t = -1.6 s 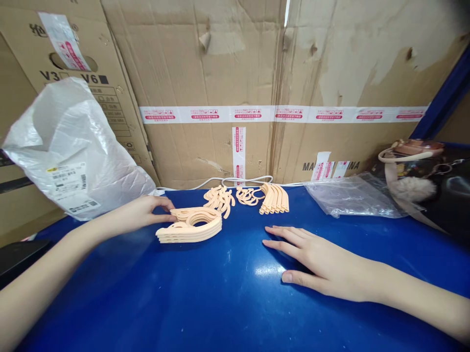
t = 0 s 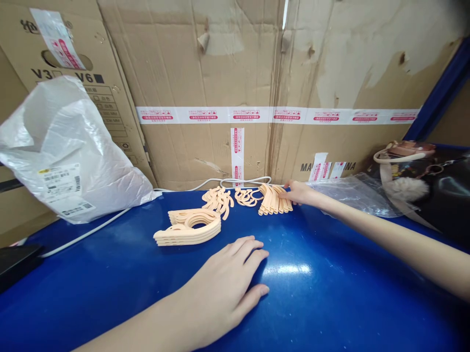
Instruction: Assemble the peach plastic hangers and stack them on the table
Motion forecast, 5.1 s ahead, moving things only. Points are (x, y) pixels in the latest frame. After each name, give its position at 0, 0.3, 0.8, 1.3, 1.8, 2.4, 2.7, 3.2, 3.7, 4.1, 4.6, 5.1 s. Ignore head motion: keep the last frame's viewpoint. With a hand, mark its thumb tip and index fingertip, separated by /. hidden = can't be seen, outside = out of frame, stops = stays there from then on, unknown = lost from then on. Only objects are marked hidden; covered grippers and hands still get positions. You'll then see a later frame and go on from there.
peach curved hanger arm: (283, 197) (294, 202) (271, 271) (282, 284) stops
peach curved hanger arm: (288, 196) (298, 200) (274, 263) (279, 274) (281, 269) stops
peach hanger hook: hidden hidden hidden hidden (242, 190) (279, 245) (280, 246) (278, 244) (286, 245) (284, 244) (289, 252) (288, 253)
small peach hanger extension: hidden hidden hidden hidden hidden hidden hidden (216, 199) (218, 186) (257, 227) (254, 245) (252, 239)
small peach hanger extension: hidden hidden hidden hidden hidden hidden hidden (218, 201) (220, 189) (262, 223) (260, 236) (258, 231)
left hand: (268, 288)/(272, 259) (264, 273)/(270, 242) (263, 273)/(258, 273) (262, 286)/(258, 282) (256, 238)/(244, 227) (233, 197)/(218, 197) (224, 199)/(219, 194) (219, 203)/(215, 200) (217, 190)/(213, 189) (239, 238)/(243, 240) (240, 256)/(248, 260) (225, 269)/(247, 243)
right hand: (279, 195)/(281, 192) (289, 199)/(287, 195) (281, 279)/(274, 271) (244, 200)/(245, 200) (241, 194)/(246, 196) (279, 260)/(292, 259) (274, 245)/(286, 252) (282, 251)/(290, 255) (290, 253)/(302, 256) (288, 251)/(298, 255) (269, 240)/(264, 232) (269, 233)/(266, 232)

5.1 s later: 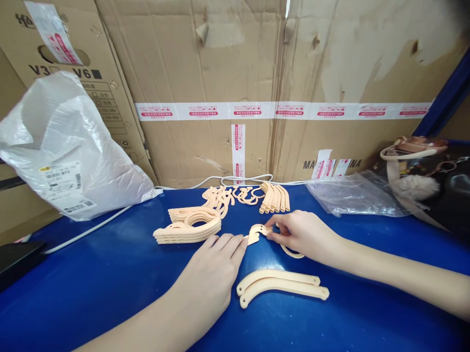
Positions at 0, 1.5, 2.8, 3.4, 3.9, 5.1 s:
peach curved hanger arm: (283, 286) (293, 291) (232, 247) (235, 248) (235, 254) (233, 255)
peach hanger hook: (289, 252) (286, 226) (284, 223) (283, 219) (282, 224) (288, 222)
left hand: (224, 268)/(247, 242) (266, 284)/(262, 284) (256, 260)/(255, 267) (260, 260)/(266, 260) (258, 265)/(266, 257) (256, 261)/(270, 246)
right hand: (269, 232)/(267, 230) (279, 242)/(282, 249) (277, 237)/(278, 234) (279, 236)/(267, 205) (277, 240)/(265, 208) (278, 238)/(269, 207)

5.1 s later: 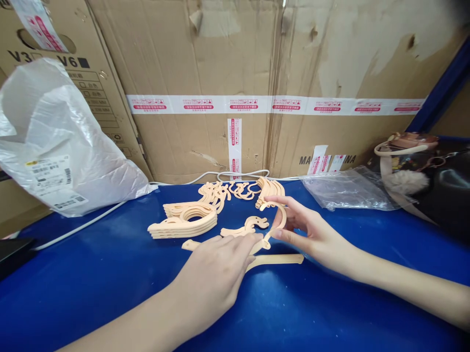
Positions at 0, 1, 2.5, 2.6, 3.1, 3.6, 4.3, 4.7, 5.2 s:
peach curved hanger arm: (228, 249) (216, 273) (208, 270) (213, 267) (214, 265) (263, 275) (292, 254) (278, 257) (276, 257)
peach curved hanger arm: (270, 259) (275, 242) (275, 262) (283, 249) (267, 229) (272, 220) (288, 223) (277, 216) (281, 217)
peach hanger hook: (282, 215) (242, 206) (262, 230) (268, 233) (265, 232) (263, 225) (282, 232) (271, 221) (275, 226)
small peach hanger extension: (241, 231) (241, 231) (241, 231) (241, 231) (241, 231) (241, 231) (246, 237) (244, 235) (244, 246)
left hand: (251, 253)/(264, 240) (248, 228)/(253, 233) (250, 253)/(244, 281) (254, 261)/(246, 281) (260, 265)/(252, 276) (261, 281)/(255, 281) (243, 257)/(248, 235) (225, 241)/(249, 232) (248, 250)/(242, 262)
right hand: (272, 231)/(264, 201) (272, 250)/(261, 247) (272, 267)/(270, 265) (272, 263)/(276, 258) (275, 252)/(268, 239) (280, 233)/(277, 235) (291, 224)/(292, 226) (279, 262)/(288, 269) (277, 261)/(275, 259)

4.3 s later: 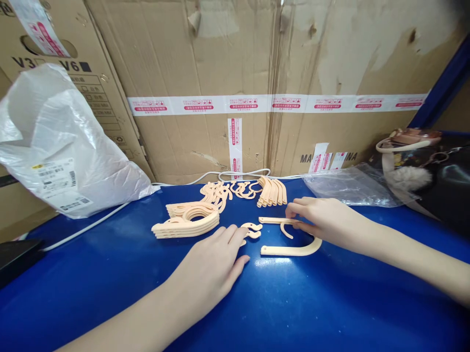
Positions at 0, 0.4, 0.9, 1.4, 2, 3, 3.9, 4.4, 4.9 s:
peach curved hanger arm: (294, 251) (280, 254) (278, 254) (279, 251) (279, 253) (277, 259) (278, 246) (280, 256) (281, 277)
peach curved hanger arm: (289, 221) (278, 213) (282, 214) (283, 207) (283, 211) (280, 218) (270, 206) (267, 211) (273, 207)
peach hanger hook: (284, 230) (272, 219) (276, 224) (278, 218) (277, 220) (274, 227) (267, 217) (265, 222) (266, 214)
small peach hanger extension: (248, 235) (246, 232) (246, 244) (249, 248) (251, 255) (246, 265) (247, 255) (248, 259) (249, 262)
left hand: (245, 255)/(250, 233) (227, 239)/(251, 230) (250, 247)/(245, 259) (250, 249)/(247, 265) (251, 259)/(246, 262) (252, 263)/(241, 272) (255, 258)/(249, 262) (252, 275)/(248, 274) (241, 267)/(258, 277)
right hand: (293, 222)/(293, 223) (281, 258)/(290, 265) (279, 258)/(277, 256) (279, 257)/(267, 247) (279, 259)/(266, 251) (277, 266)/(262, 263) (282, 243)/(274, 232) (285, 219)/(272, 218) (282, 223)/(270, 218)

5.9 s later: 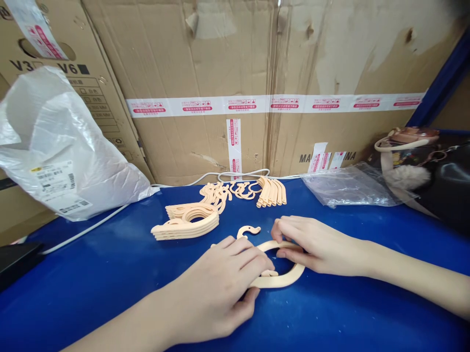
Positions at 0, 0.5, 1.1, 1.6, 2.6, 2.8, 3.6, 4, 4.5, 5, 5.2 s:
peach curved hanger arm: (275, 283) (268, 312) (234, 237) (232, 234) (229, 234) (230, 232) (232, 235) (232, 236) (234, 237) (231, 230) (230, 227)
peach curved hanger arm: (278, 244) (285, 276) (248, 266) (249, 258) (252, 257) (251, 255) (252, 258) (252, 261) (252, 264) (259, 277) (259, 282)
peach hanger hook: (275, 248) (274, 270) (247, 251) hidden hidden hidden hidden hidden hidden (245, 239) (246, 237)
small peach hanger extension: (264, 273) (257, 266) (253, 239) (250, 235) hidden hidden hidden hidden (256, 233) hidden hidden
small peach hanger extension: (245, 230) (247, 222) (287, 231) (285, 237) (278, 241) (278, 239) (281, 248) (285, 252) (290, 257) (275, 248) (271, 255)
left hand: (257, 286)/(277, 279) (247, 259)/(257, 266) (235, 241)/(239, 252) (250, 257)/(252, 255) (261, 259)/(259, 252) (260, 257)/(258, 253) (262, 259)/(261, 261) (261, 264)/(260, 266) (259, 254)/(258, 267) (246, 249)/(256, 240) (248, 246)/(261, 235)
right hand: (279, 252)/(284, 250) (265, 224)/(264, 225) (280, 222)/(275, 226) (277, 224)/(273, 233) (276, 244)/(284, 258) (272, 246)/(280, 256) (279, 251)/(280, 252) (279, 255)/(280, 254) (282, 262)/(282, 260) (291, 268)/(276, 272) (286, 287)/(282, 283)

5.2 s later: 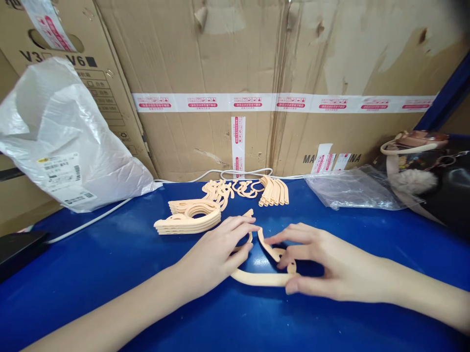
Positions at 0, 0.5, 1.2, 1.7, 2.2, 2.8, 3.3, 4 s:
peach curved hanger arm: (234, 224) (236, 234) (283, 252) (270, 236) (268, 218) (212, 183) (191, 199) (194, 198)
peach curved hanger arm: (261, 280) (262, 283) (265, 284) (266, 275) (264, 260) (209, 210) (192, 218) (193, 217)
peach hanger hook: (249, 235) (257, 240) (268, 248) (261, 244) (259, 227) (206, 191) (190, 203) (194, 203)
small peach hanger extension: hidden hidden (274, 244) (280, 246) (276, 226) hidden hidden hidden
small peach hanger extension: (275, 252) (266, 252) (253, 253) (247, 260) (246, 249) (192, 202) (176, 212) (177, 213)
left hand: (250, 244)/(264, 234) (256, 249)/(264, 253) (244, 264)/(272, 245) (261, 283)/(270, 235) (266, 272)/(265, 218) (209, 215)/(214, 183) (191, 218)/(196, 195) (190, 219)/(196, 194)
right hand: (288, 285)/(284, 281) (298, 274)/(276, 281) (279, 260)/(276, 249) (281, 233)/(283, 235) (283, 233)/(290, 244) (279, 249)/(263, 227) (279, 273)/(256, 237) (281, 272)/(257, 235)

